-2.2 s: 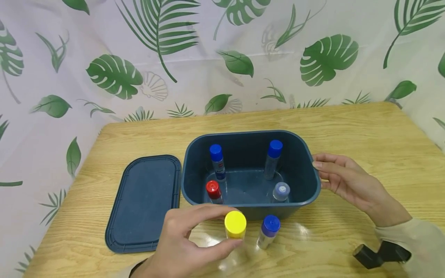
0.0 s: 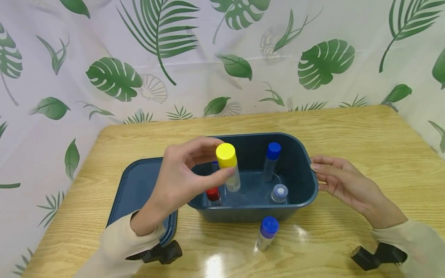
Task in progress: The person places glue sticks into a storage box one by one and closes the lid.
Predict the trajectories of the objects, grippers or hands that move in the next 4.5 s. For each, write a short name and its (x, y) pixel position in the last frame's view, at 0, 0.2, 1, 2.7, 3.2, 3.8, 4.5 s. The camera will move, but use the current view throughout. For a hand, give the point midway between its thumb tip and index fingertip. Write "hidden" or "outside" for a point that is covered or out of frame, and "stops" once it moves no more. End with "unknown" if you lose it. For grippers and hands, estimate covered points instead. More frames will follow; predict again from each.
yellow-capped glue stick: (229, 167) (228, 164) (230, 169) (233, 180) stops
left hand: (234, 158) (234, 156) (239, 162) (241, 173) (241, 171) (241, 166) (240, 164)

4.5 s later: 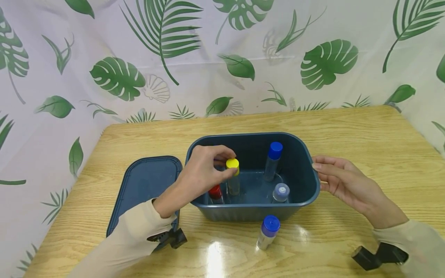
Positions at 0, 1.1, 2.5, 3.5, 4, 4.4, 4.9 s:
left hand: (242, 163) (217, 148) (210, 167) (249, 201) (263, 216) (271, 225) (275, 220)

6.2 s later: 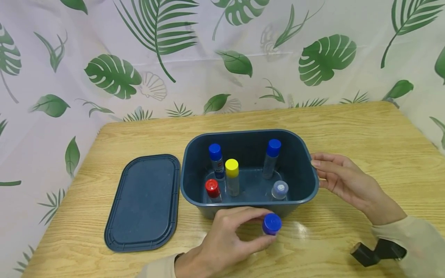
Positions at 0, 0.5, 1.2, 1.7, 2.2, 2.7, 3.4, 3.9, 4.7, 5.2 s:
blue-capped glue stick: (269, 230) (268, 230) (270, 229) (266, 221) (260, 208) (255, 193) (254, 169) (253, 160) (253, 157) (255, 160)
left hand: (277, 219) (274, 220) (277, 219) (273, 211) (266, 199) (263, 185) (260, 163) (261, 154) stops

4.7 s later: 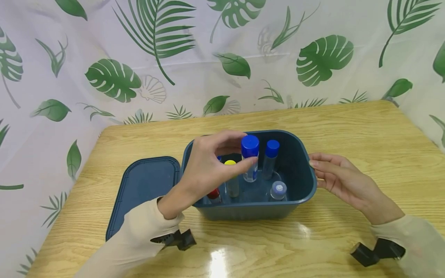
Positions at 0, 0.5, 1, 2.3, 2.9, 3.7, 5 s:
blue-capped glue stick: (250, 158) (252, 161) (254, 162) (256, 171) stops
left hand: (257, 151) (259, 153) (260, 155) (263, 163) (265, 164) stops

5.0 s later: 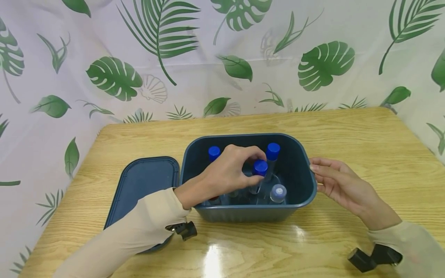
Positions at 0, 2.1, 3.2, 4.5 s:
left hand: (268, 167) (266, 165) (235, 142) (183, 147)

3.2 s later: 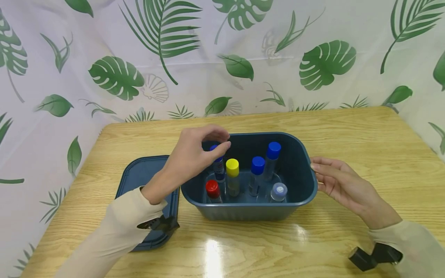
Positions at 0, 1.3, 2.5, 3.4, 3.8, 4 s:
left hand: (236, 141) (184, 146) (135, 193) (128, 203) stops

